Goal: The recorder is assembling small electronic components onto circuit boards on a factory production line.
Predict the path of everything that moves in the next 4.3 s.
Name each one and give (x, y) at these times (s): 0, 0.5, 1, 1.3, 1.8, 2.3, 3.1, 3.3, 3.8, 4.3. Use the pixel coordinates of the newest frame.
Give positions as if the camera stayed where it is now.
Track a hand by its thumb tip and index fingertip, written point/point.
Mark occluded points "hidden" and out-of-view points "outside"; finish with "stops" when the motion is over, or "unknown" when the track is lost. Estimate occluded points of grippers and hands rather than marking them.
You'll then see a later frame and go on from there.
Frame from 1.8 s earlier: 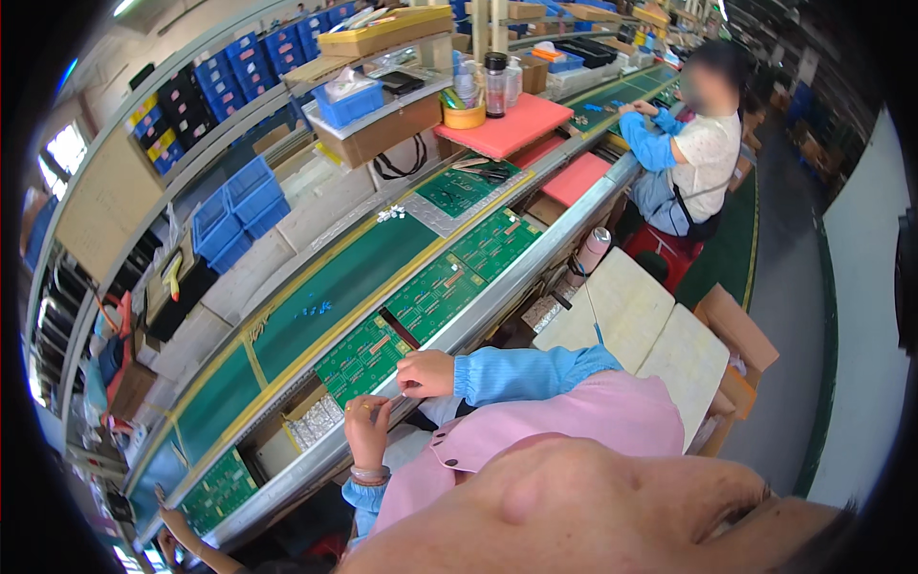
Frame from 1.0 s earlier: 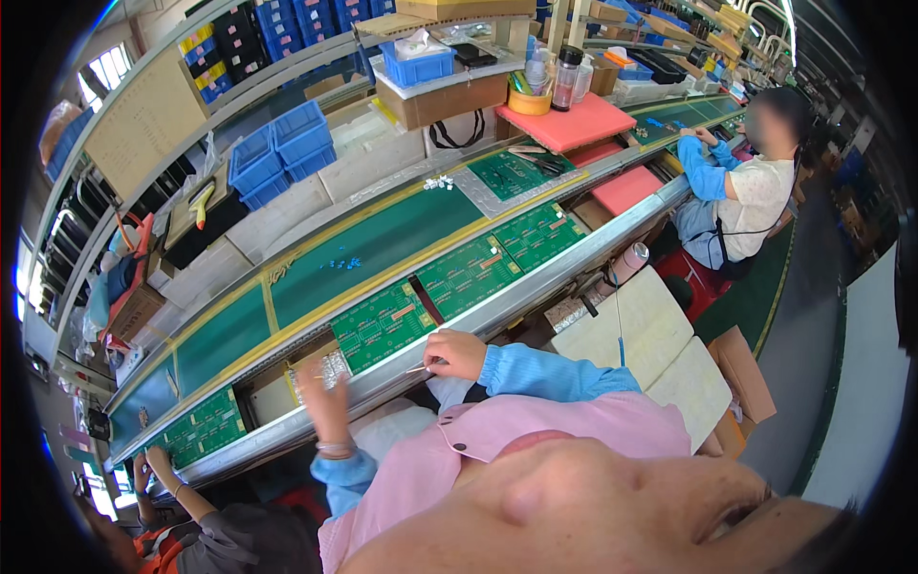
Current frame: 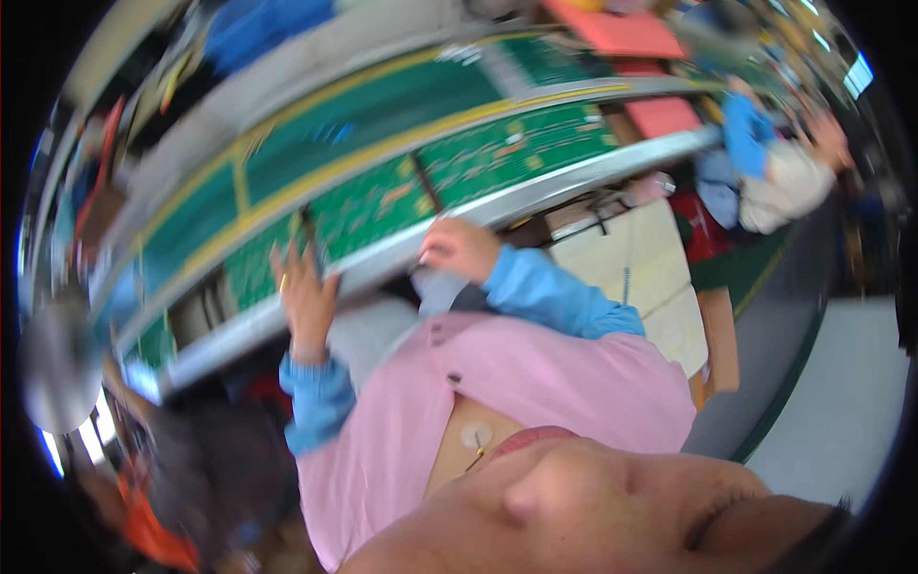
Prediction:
green circuit board: (268, 261) (261, 268) (259, 268) (262, 269) (271, 258) (271, 258) (271, 258) (271, 258) (271, 258) (285, 248)
thin copper-colored pin strip: (369, 241) (349, 230) hidden hidden hidden hidden hidden hidden hidden hidden
small white connector: hidden hidden hidden hidden (450, 136) (462, 132) (440, 134) (440, 134) (445, 126) (440, 166)
left hand: (333, 276)/(308, 249) (323, 274)/(287, 258) (312, 283)/(272, 269) (329, 274)/(293, 253) (280, 212)/(265, 197) (248, 154)/(245, 153) (405, 185)/(403, 176) (406, 188)/(402, 179) (409, 186)/(401, 182) (279, 230)/(274, 220)
right hand: (426, 261)/(431, 254) (369, 226)/(370, 220) (316, 245)/(318, 239) (325, 222)/(316, 218) (433, 133)/(420, 123) (453, 127)/(450, 121) (446, 128)/(447, 123) (445, 127)/(447, 122) (450, 123)/(448, 117) (439, 162)/(429, 154)

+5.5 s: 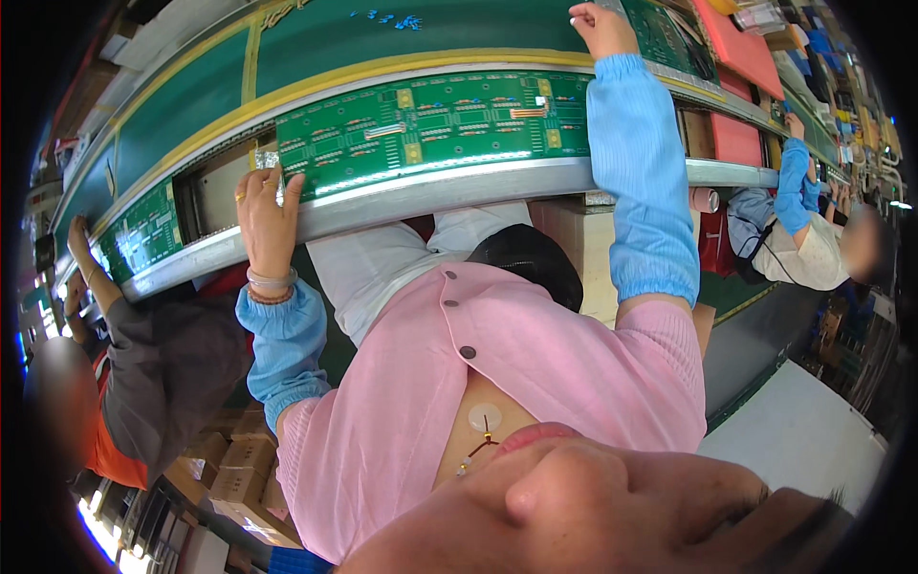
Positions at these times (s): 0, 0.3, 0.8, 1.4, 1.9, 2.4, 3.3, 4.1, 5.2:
green circuit board: (344, 136) (420, 124) stops
green circuit board: (483, 116) (553, 117) stops
green circuit board: (585, 115) (680, 126) (655, 121) stops
small white connector: hidden hidden (537, 38) (530, 70) (525, 68) (523, 71) (472, 102) stops
left hand: (299, 179)/(277, 166) (360, 162)/(342, 143) (303, 7)/(299, 6) (381, 38)/(380, 32) (477, 108)/(473, 98) (480, 105)/(471, 97) (239, 159)/(218, 148) (364, 23)/(355, 2) unknown
right hand: (570, 21)/(573, 16) outside (541, 38)/(539, 33) (528, 71)/(525, 72) (527, 70)/(524, 59) (525, 71)/(516, 60) (482, 104)/(477, 95) (608, 106)/(607, 98) (606, 111)/(605, 101)

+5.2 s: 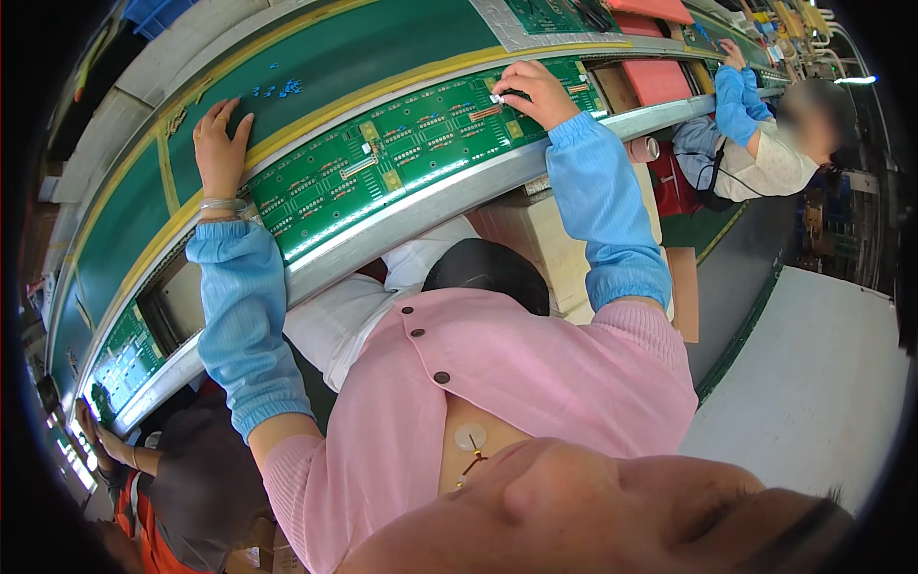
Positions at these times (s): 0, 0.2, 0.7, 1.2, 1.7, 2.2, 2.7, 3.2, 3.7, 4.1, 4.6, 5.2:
right hand: (505, 100)/(500, 91) (505, 100)/(500, 91) (503, 100)/(499, 93) (395, 91)/(381, 80) (294, 121)/(301, 114) (300, 125)/(302, 120) (344, 148)/(339, 140) (360, 155)/(358, 149) (345, 154)/(344, 153) (290, 98)/(289, 97) (295, 108)/(294, 98) (310, 125)/(307, 118)

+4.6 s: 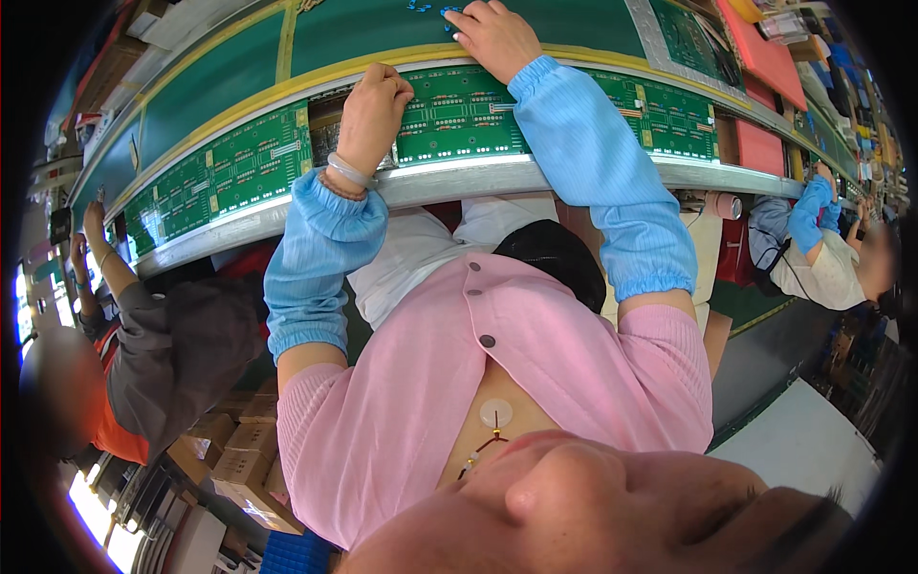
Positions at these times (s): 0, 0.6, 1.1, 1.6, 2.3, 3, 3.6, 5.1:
left hand: (410, 93)/(408, 93) (414, 97)/(408, 94) (417, 7)/(415, 3) (404, 15)/(402, 11) (414, 122)/(414, 115) (414, 131)/(410, 127) (439, 29)/(434, 23) (451, 122)/(450, 115)
right hand: (461, 30)/(462, 21) (467, 51)/(466, 44) (466, 89)/(468, 86) (459, 90)/(459, 87) (460, 35)/(455, 24) (471, 32)/(479, 32) (513, 113)/(509, 107) (485, 41)/(487, 37)

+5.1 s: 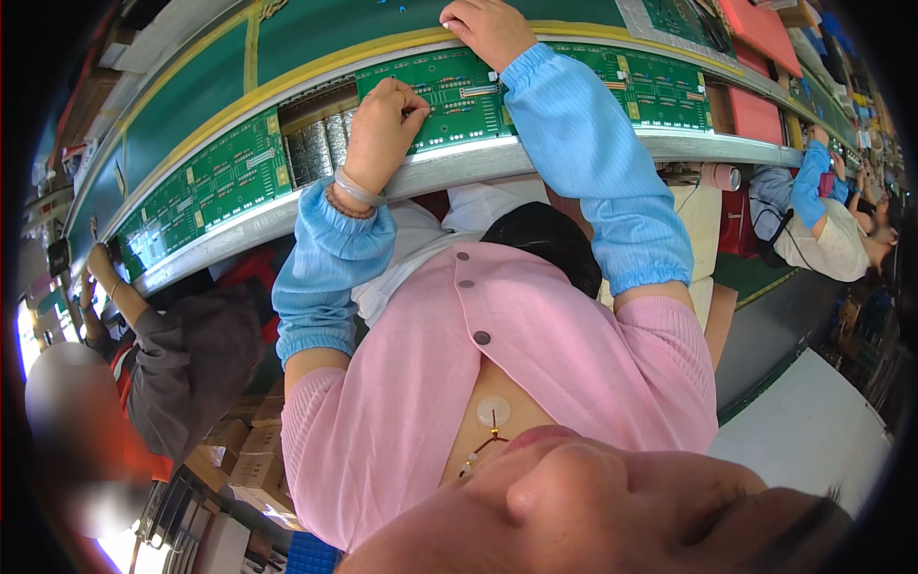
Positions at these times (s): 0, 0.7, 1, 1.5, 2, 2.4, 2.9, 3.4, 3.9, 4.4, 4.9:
green circuit board: (438, 100) (422, 94) (481, 86) (629, 87) stops
green circuit board: (581, 80) (581, 80) (624, 90) (708, 102) stops
green circuit board: (667, 92) (667, 92) (703, 99) (755, 116) (752, 109) (752, 109) hidden hidden hidden hidden hidden
green circuit board: (238, 168) (241, 169) (230, 173) (393, 107) (434, 104) stops
small white connector: hidden (488, 76) (550, 71) hidden hidden hidden hidden hidden hidden hidden hidden
small blue component: hidden hidden hidden hidden (389, 12) (403, 29) (383, 82) (379, 91) (385, 92) stops
left hand: (422, 112)/(420, 104) (254, 154)/(240, 141) (224, 198)/(200, 198) (377, 161)/(347, 130) (406, 14)/(398, 11) (401, 28)/(398, 21) (381, 85)/(377, 80) (380, 94)/(376, 86) (382, 96)/(380, 88) (385, 8)/(378, 6) (379, 11)/(374, 8)
right hand: (449, 25)/(451, 22) (371, 186)/(366, 182) (431, 163)/(426, 157) (590, 126)/(590, 120) (505, 72)/(505, 65) (469, 77)/(468, 73) (432, 7)/outside (419, 13)/outside (433, 26)/(428, 16) (441, 47)/(441, 44) (431, 83)/(431, 78)

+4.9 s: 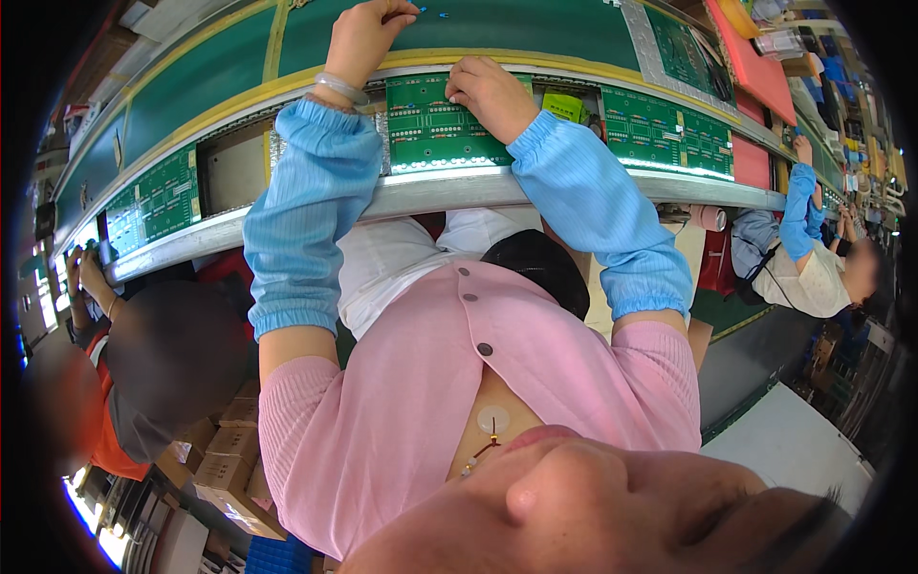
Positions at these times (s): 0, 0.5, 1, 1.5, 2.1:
left hand: (416, 19)/(412, 15) (403, 124)/(402, 117) (404, 131)/(402, 127) (407, 106)/(402, 98) (420, 15)/(414, 12)
right hand: (454, 100)/(454, 95) (456, 32)/(452, 20) (458, 59)/(461, 54) (477, 78)/(477, 68) (495, 131)/(496, 123)

